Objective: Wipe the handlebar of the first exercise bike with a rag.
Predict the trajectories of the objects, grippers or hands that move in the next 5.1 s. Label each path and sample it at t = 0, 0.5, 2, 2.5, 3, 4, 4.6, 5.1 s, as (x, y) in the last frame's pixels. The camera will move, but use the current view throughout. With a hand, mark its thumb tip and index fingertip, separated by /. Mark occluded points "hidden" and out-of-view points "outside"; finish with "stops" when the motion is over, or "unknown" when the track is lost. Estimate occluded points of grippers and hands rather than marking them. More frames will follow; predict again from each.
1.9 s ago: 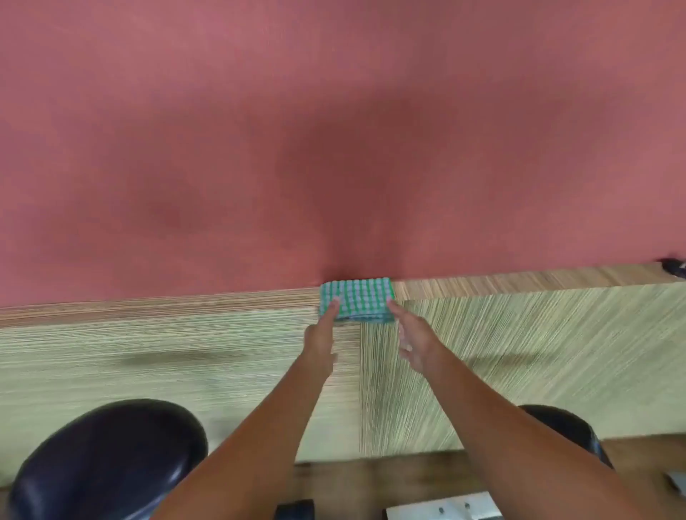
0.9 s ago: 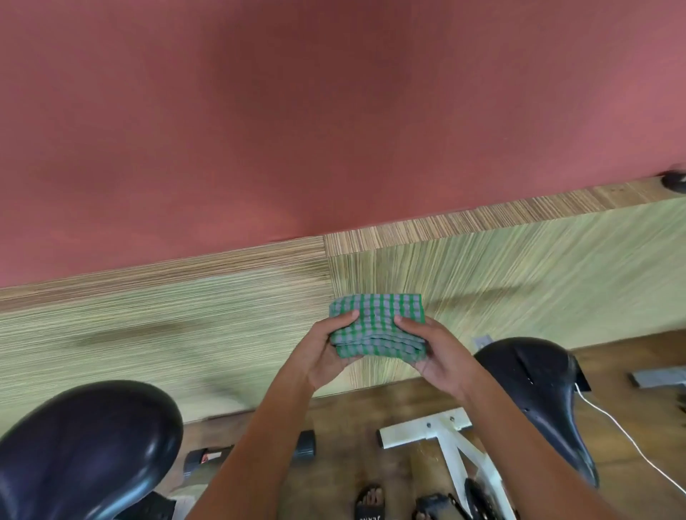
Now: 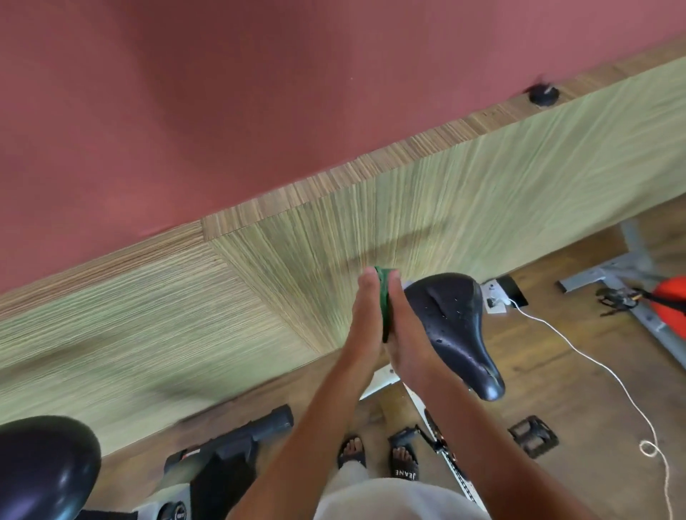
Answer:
green checkered rag: (384, 300) (559, 329) hidden hidden hidden hidden hidden hidden
left hand: (380, 266)/(405, 286) (546, 326)/(548, 327) unknown
right hand: (379, 268)/(357, 282) (557, 315)/(539, 303) unknown

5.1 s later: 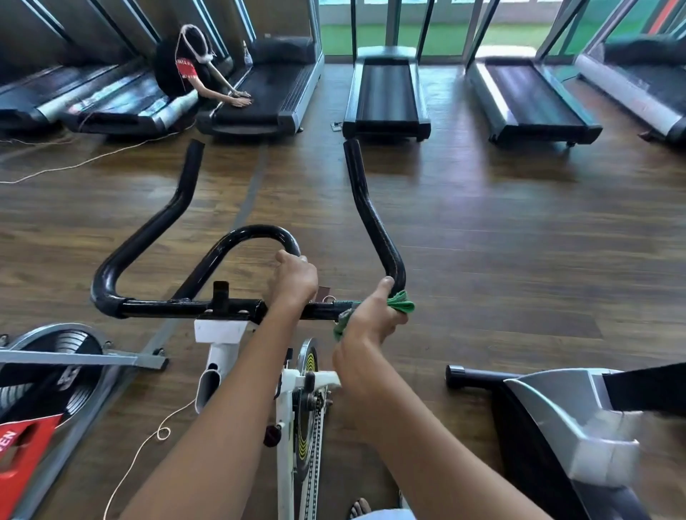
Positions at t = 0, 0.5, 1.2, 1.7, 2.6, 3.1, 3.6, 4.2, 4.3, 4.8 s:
green checkered rag: (394, 306) (406, 248) (372, 168) (390, 184) (350, 138) (344, 162) (343, 195) (372, 280) (375, 281) (342, 302)
left hand: (297, 257)/(287, 260) (295, 258)/(284, 258) (296, 253)/(276, 248) (357, 162)/(336, 161) (338, 117)/(363, 149) (351, 144)/(350, 164) (349, 180)/(351, 199) (388, 274)/(366, 297) (391, 275)/(362, 297) (391, 296)/(356, 280)
right hand: (384, 282)/(386, 306) (383, 222)/(384, 256) (352, 146)/(350, 179) (374, 177)/(378, 183) (360, 151)/(352, 139) (356, 155)/(351, 143) stops

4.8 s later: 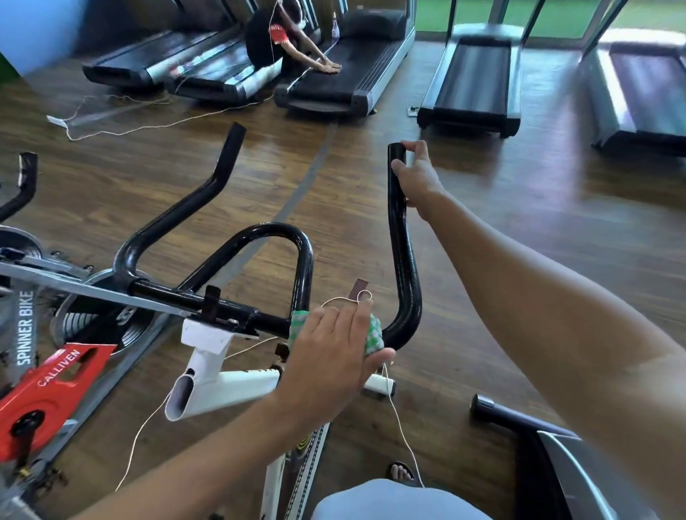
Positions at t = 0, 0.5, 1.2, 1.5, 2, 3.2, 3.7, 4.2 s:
green checkered rag: (338, 331) (385, 337) (380, 313) (392, 285) (387, 215) (397, 268) (405, 191) (398, 195)
left hand: (391, 341)/(361, 307) (384, 310)/(383, 310) (317, 259)/(298, 257) (314, 253)/(305, 264) (308, 239)/(310, 262) stops
right hand: (397, 162)/(400, 148) (395, 211)/(391, 211) (343, 311)/(386, 294) (378, 294)/(412, 253) (380, 233)/(397, 192) (374, 278)/(388, 236) (395, 163)/(392, 169) (401, 165)/(377, 174)

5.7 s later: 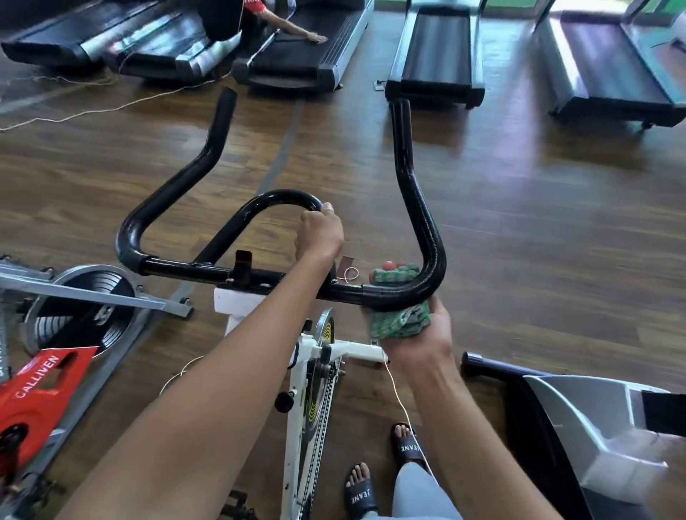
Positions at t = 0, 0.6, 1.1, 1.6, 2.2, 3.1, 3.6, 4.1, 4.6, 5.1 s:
green checkered rag: (399, 305) (322, 257) (289, 288) (291, 291) (313, 293) (349, 313) (325, 308) (321, 332) (345, 275) (347, 272)
left hand: (325, 196)/(320, 222) (178, 227)/(171, 218) (155, 240)/(128, 227) (153, 249)/(133, 231) (305, 256)/(320, 260) (324, 294)/(348, 273) (294, 293)/(317, 276) (289, 307)/(289, 293) (357, 278)/(343, 260) (361, 285)/(344, 257)
right hand: (422, 277)/(397, 265) (306, 268)/(295, 237) (291, 313)/(274, 269) (316, 313)/(270, 268) (301, 276)/(299, 272) (367, 233)/(386, 267) (372, 233)/(378, 265) stops

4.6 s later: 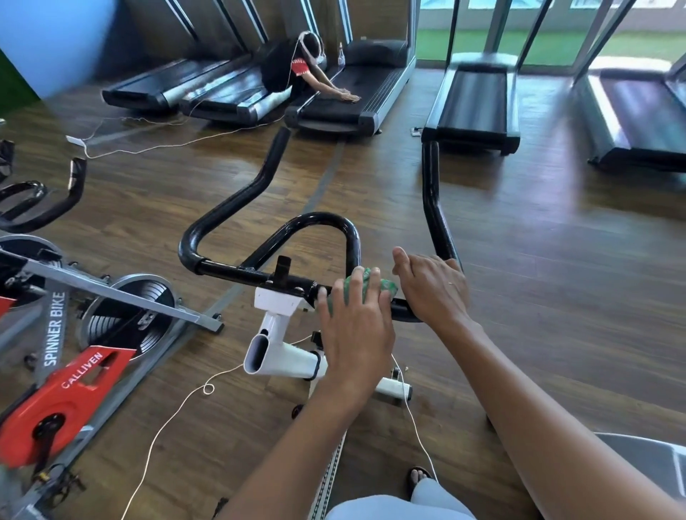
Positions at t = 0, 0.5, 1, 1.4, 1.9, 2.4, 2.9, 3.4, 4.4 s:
green checkered rag: (370, 285) (372, 283) (371, 283) (360, 272) (340, 312) (363, 328) (376, 337) (344, 278) (254, 227)
left hand: (380, 287)/(369, 273) (384, 294)/(371, 270) (384, 289)/(368, 266) (373, 279)/(353, 251) (319, 287)/(331, 278) (353, 310)/(360, 303) (376, 325)/(385, 316) (355, 271)/(353, 255) (183, 228)/(196, 241)
right hand: (400, 249)/(400, 278) (397, 249)/(400, 280) (398, 250)/(401, 282) (396, 249)/(399, 281) (397, 249)/(400, 280) (398, 248)/(401, 281) (397, 245)/(400, 277) (360, 253)/(320, 258) (236, 212)/(231, 225)

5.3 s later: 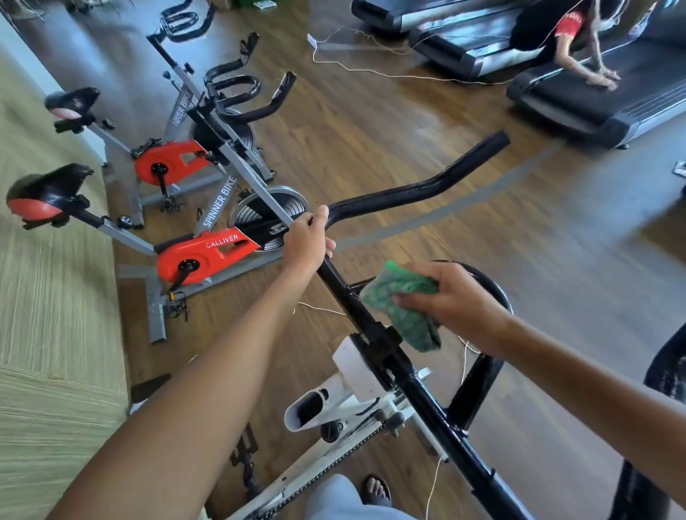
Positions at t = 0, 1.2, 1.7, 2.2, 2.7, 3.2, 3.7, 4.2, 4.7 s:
green checkered rag: (402, 303) (466, 363) (513, 403) (467, 365) (498, 282) (400, 271) (377, 300) (425, 257) (485, 386)
left hand: (321, 206)/(330, 228) (323, 209)/(322, 219) (362, 182)/(348, 213) (362, 184)/(347, 218) (361, 183)/(351, 218) (359, 183)/(352, 215) (359, 183)/(346, 223) (356, 186)/(343, 226) (356, 186)/(346, 221)
right hand: (395, 300)/(388, 290) (445, 357)/(442, 341) (520, 367)/(518, 376) (452, 358)/(488, 328) (435, 243)/(450, 250) (356, 267)/(364, 272) (349, 264)/(367, 283) (420, 242)/(426, 263) (520, 346)/(477, 355)

